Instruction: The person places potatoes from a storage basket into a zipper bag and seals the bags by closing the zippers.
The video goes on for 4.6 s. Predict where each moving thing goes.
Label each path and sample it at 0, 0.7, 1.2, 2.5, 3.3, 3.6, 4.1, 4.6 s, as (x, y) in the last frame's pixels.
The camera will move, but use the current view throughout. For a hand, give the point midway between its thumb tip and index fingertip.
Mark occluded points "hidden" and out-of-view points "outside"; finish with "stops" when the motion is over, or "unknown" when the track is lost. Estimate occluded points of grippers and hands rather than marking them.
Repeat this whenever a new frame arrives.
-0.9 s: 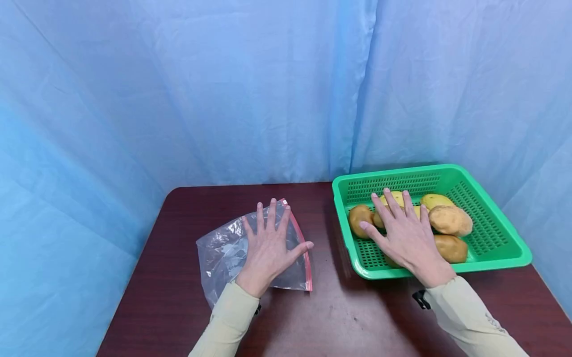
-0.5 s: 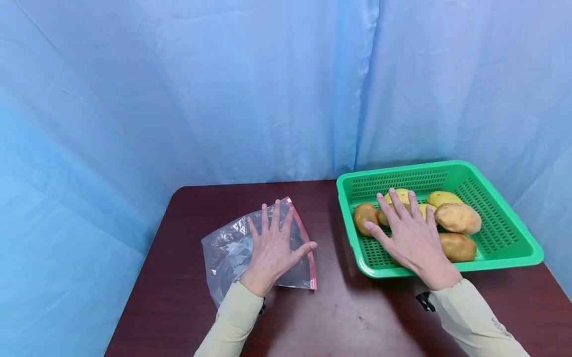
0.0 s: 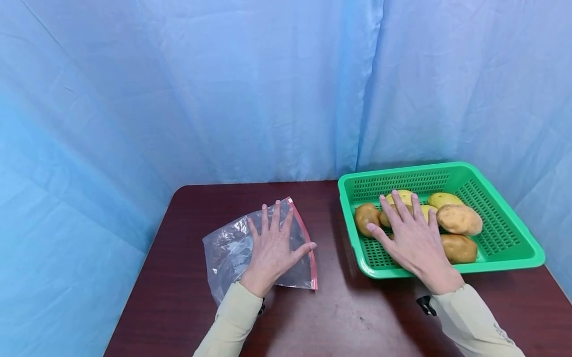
clear zipper bag with red seal: (260, 249) (260, 249) (260, 249) (275, 236) (292, 235) (294, 236) (303, 237) (304, 239)
left hand: (308, 224) (301, 237) (293, 252) (278, 239) (283, 242) (285, 242) (292, 233) (316, 211)
right hand: (380, 212) (382, 218) (375, 224) (360, 223) (340, 217) (338, 218) stops

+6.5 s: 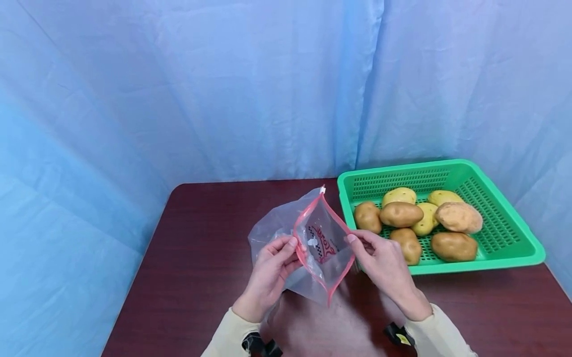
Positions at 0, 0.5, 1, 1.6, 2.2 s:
right hand: (353, 234) (386, 213) (395, 210) stops

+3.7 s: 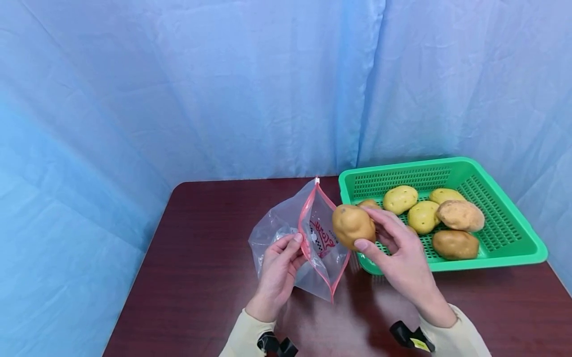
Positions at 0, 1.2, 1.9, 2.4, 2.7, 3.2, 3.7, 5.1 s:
pale tan potato: (461, 215) (461, 215) (461, 215) (461, 215) (461, 215) (458, 214) (456, 213) (433, 211)

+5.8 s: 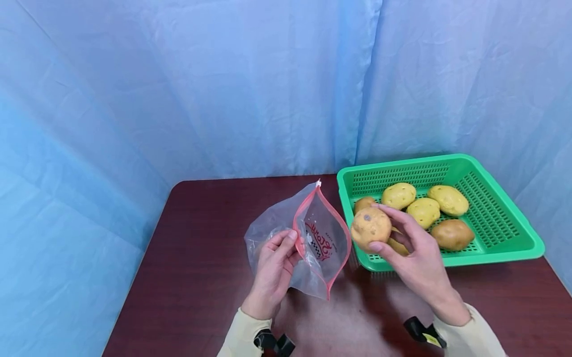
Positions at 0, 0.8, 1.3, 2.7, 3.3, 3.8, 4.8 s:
pale tan potato: (371, 228) (333, 235) (318, 243) (284, 267) stops
left hand: (301, 232) (301, 232) (300, 232) (290, 235) stops
right hand: (378, 225) (338, 230) (333, 234) (441, 219) (442, 208) (420, 195) (396, 189)

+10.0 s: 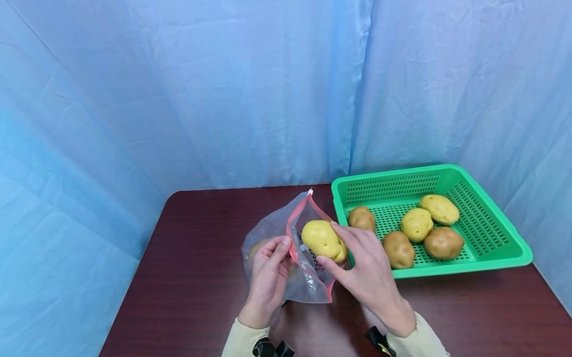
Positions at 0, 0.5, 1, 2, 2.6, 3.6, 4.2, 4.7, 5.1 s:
yellow potato: (324, 242) (303, 270) (297, 270) (304, 258) stops
left hand: (295, 239) (285, 237) (272, 237) (279, 241) stops
right hand: (329, 240) (341, 237) (334, 246) (341, 222) (387, 218) (400, 230) (389, 234) (394, 233) (390, 240)

